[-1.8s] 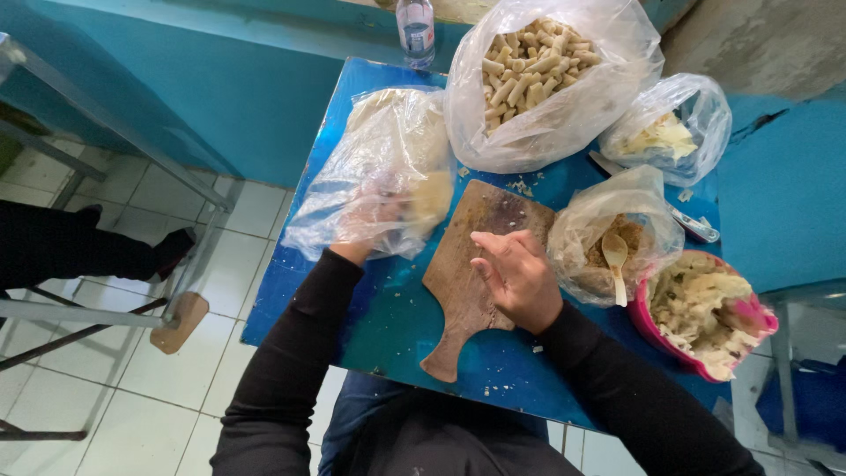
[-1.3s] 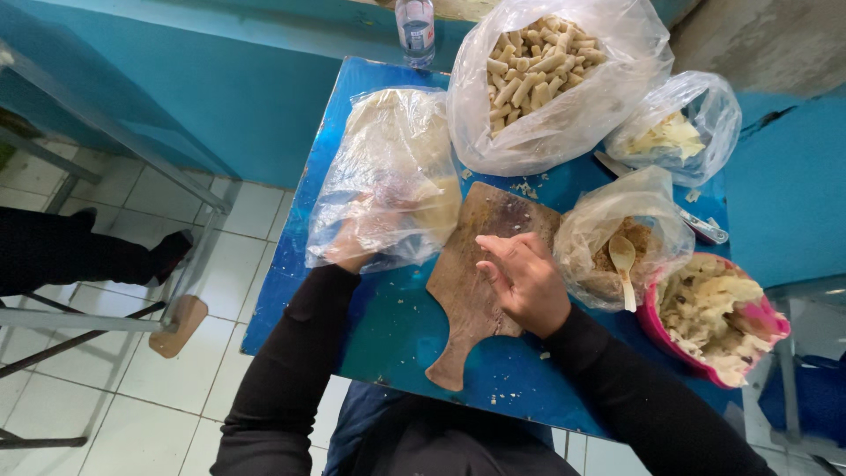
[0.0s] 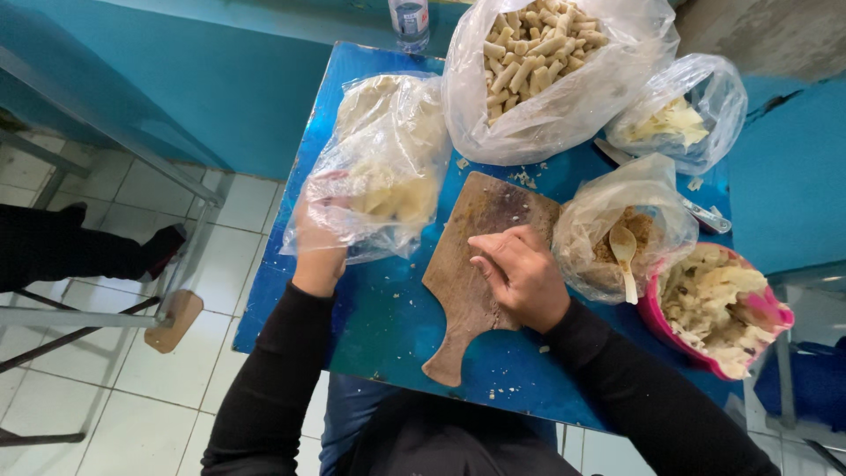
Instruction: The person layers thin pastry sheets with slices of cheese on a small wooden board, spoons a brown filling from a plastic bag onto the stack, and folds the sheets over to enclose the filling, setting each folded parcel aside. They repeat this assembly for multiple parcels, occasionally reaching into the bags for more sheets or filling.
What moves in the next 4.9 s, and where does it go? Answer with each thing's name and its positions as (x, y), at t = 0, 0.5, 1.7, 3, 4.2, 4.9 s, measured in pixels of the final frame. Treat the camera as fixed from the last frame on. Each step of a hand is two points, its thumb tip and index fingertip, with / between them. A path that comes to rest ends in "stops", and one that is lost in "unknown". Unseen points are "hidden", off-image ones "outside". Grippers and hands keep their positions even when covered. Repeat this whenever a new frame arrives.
stack of wedge-shaped pastry sheets: (370, 193) (381, 224) (480, 230) (485, 227) (496, 231) (491, 242)
clear plastic bag of pastry sheets: (375, 168) (393, 174) (402, 168) stops
left hand: (356, 199)/(343, 173) (348, 214)/(373, 203) (463, 214)/(478, 209) (483, 247)/(472, 206) (483, 253)/(495, 218) (475, 255)/(482, 216)
right hand: (476, 261)/(473, 240) (505, 266)/(503, 248) (495, 317)/(483, 308) (497, 266)/(501, 235) (503, 257)/(501, 237) (577, 225)/(573, 218)

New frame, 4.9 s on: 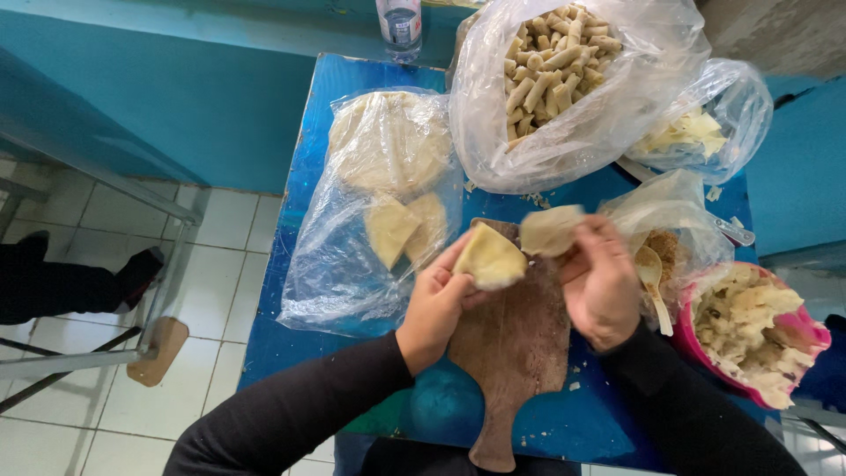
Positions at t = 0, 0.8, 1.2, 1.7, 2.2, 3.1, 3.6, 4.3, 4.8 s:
stack of wedge-shaped pastry sheets: (488, 258) (494, 250) (492, 255) (457, 234) (463, 233) (503, 261) (473, 234) (509, 256) (484, 241)
thin pastry sheet: (551, 230) hidden hidden (515, 247) stops
thin pastry sheet: hidden hidden (506, 261) (546, 227) (495, 258) (510, 262) (510, 262) hidden hidden
thin pastry sheet: hidden hidden hidden hidden hidden (542, 241) (515, 271) (525, 294) hidden
left hand: (470, 275)/(476, 228) (488, 280)/(481, 225) (492, 284)/(487, 232) (454, 255)/(442, 210) (462, 256)/(449, 210) (490, 266)/(498, 234) (461, 250)/(461, 213) (489, 274)/(501, 234) (466, 260)/(471, 219)
right hand: (584, 233)/(579, 226) (498, 293)/(501, 273) (517, 272)/(508, 270) (550, 254)/(550, 244) (504, 291)/(505, 280) (571, 236)/(562, 233) (515, 296)/(517, 286) (545, 275)/(545, 267) (526, 307)/(532, 298)

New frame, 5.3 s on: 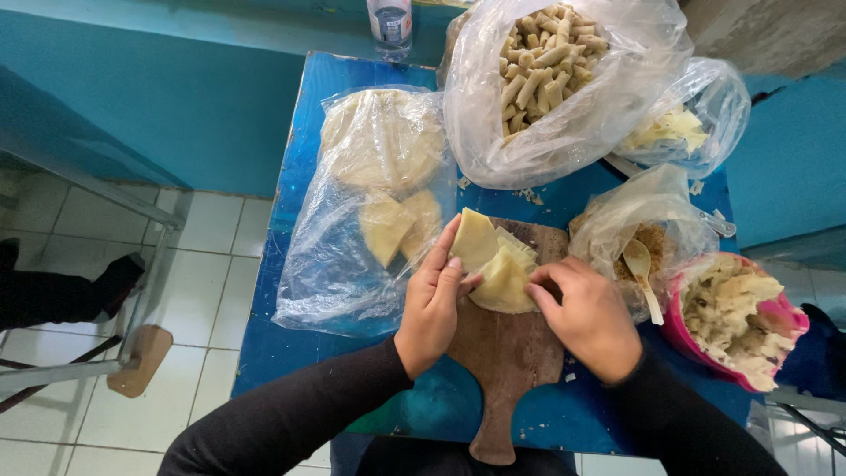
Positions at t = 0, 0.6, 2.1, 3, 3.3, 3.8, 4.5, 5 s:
stack of wedge-shaped pastry sheets: (473, 239) (473, 241) (501, 270) (478, 248) (497, 263) (471, 244) (498, 266) (500, 270)
thin pastry sheet: (505, 286) (512, 285) (517, 302) hidden hidden hidden hidden hidden
thin pastry sheet: hidden hidden (537, 262) (506, 288) (507, 296) hidden hidden hidden
thin pastry sheet: hidden hidden hidden hidden hidden (498, 283) (512, 309) (512, 309)
left hand: (455, 259)/(459, 216) (456, 262)/(460, 218) (486, 276)/(497, 241) (462, 276)/(468, 222) (480, 287)/(487, 235) (464, 268)/(459, 220) (496, 293)/(496, 243) (503, 301)/(501, 245)
right hand: (532, 288)/(535, 280) (544, 276)/(543, 269) (553, 270)/(549, 264) (496, 338)/(506, 316) (499, 328)/(504, 313) (514, 307)/(517, 294) (508, 316)/(515, 290) (518, 296)/(513, 292)

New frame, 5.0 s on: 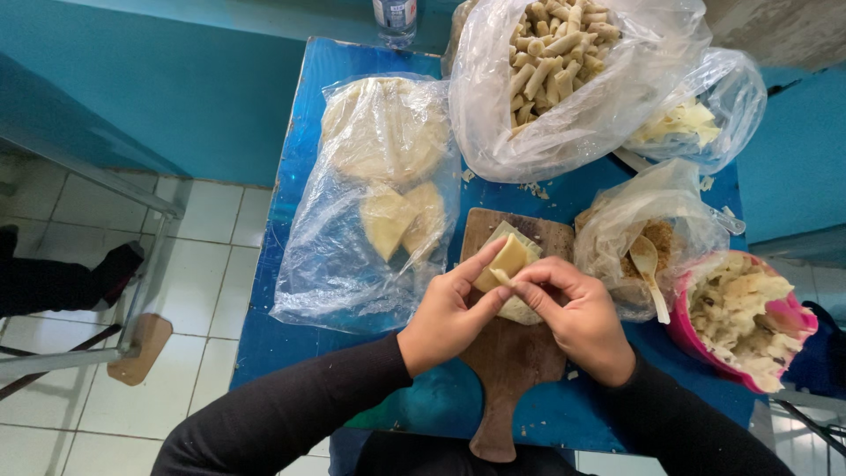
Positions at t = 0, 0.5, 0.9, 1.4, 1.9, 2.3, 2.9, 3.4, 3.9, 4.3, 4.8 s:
stack of wedge-shaped pastry sheets: (504, 263) (503, 262) (499, 265) (479, 243) (485, 249) (506, 264) (489, 251) (492, 246) (461, 218) (414, 218) (404, 219)
thin pastry sheet: hidden hidden hidden (557, 283) (507, 297) (518, 311) (518, 311) hidden hidden hidden hidden
thin pastry sheet: hidden hidden hidden hidden hidden hidden (558, 280) (516, 321) (514, 333) (534, 334) (534, 334)
left hand: (506, 294)/(505, 238) (494, 289)/(499, 234) (493, 288)/(499, 233) (467, 266)/(466, 214) (475, 269)/(478, 220) (499, 290)/(502, 237) (481, 261)/(481, 221) (480, 257)/(477, 212) (450, 236)/(450, 178) (396, 212)/(390, 158) (415, 211)/(405, 162)
right hand: (521, 290)/(516, 286) (517, 297)/(515, 281) (520, 305)/(519, 297) (562, 294)/(565, 286) (507, 340)/(508, 326) (506, 325)/(533, 296) (568, 308)/(571, 296) (532, 354)/(519, 333) (517, 390)/(514, 336) (699, 361)/(741, 317) (717, 375)/(739, 354)

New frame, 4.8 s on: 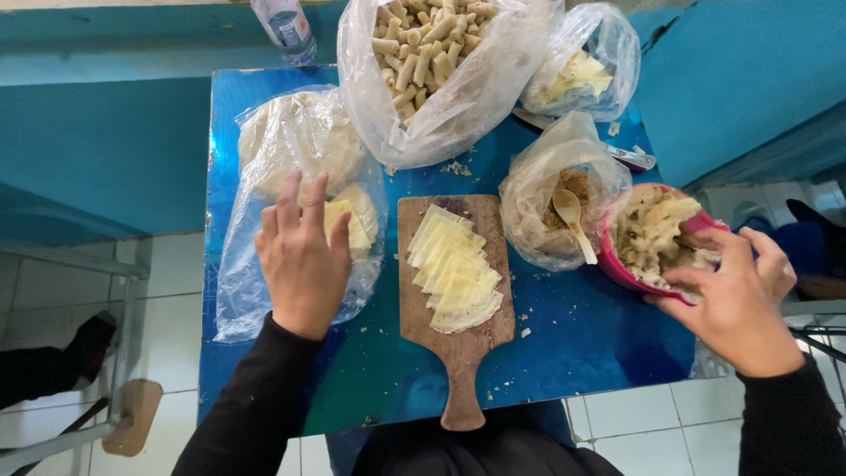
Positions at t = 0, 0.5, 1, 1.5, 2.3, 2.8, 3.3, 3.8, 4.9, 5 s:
left hand: (344, 219)/(321, 175) (440, 280)/(435, 237) (451, 293)/(446, 247) (450, 292)/(444, 245) (450, 290)/(442, 243) (449, 291)/(434, 237) (452, 297)/(432, 238) (439, 301)/(421, 241) stops
right hand: (660, 307)/(673, 284) (668, 308)/(691, 285) (686, 312)/(717, 288) (688, 331)/(715, 313) (687, 311)/(701, 298) (670, 314)/(698, 289) (511, 294)/(499, 242) (512, 308)/(489, 262) (494, 212)/(450, 189) (535, 232)/(500, 200)

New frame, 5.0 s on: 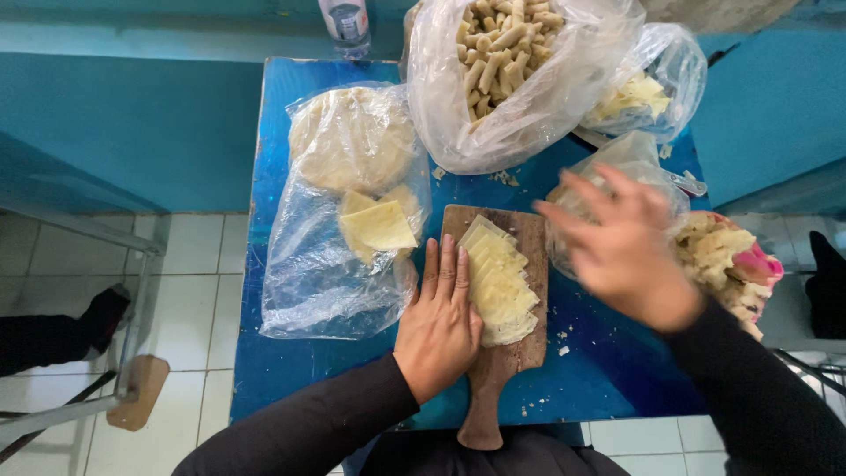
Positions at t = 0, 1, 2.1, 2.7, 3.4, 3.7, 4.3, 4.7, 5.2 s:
right hand: (579, 249)/(546, 214) (715, 305)/(677, 293) (540, 294)/(491, 273) (546, 235)/(489, 214) (542, 342)/(489, 292) (558, 363)/(511, 356) (543, 269)/(477, 282) (527, 244)/(481, 213) (554, 247)/(485, 238)

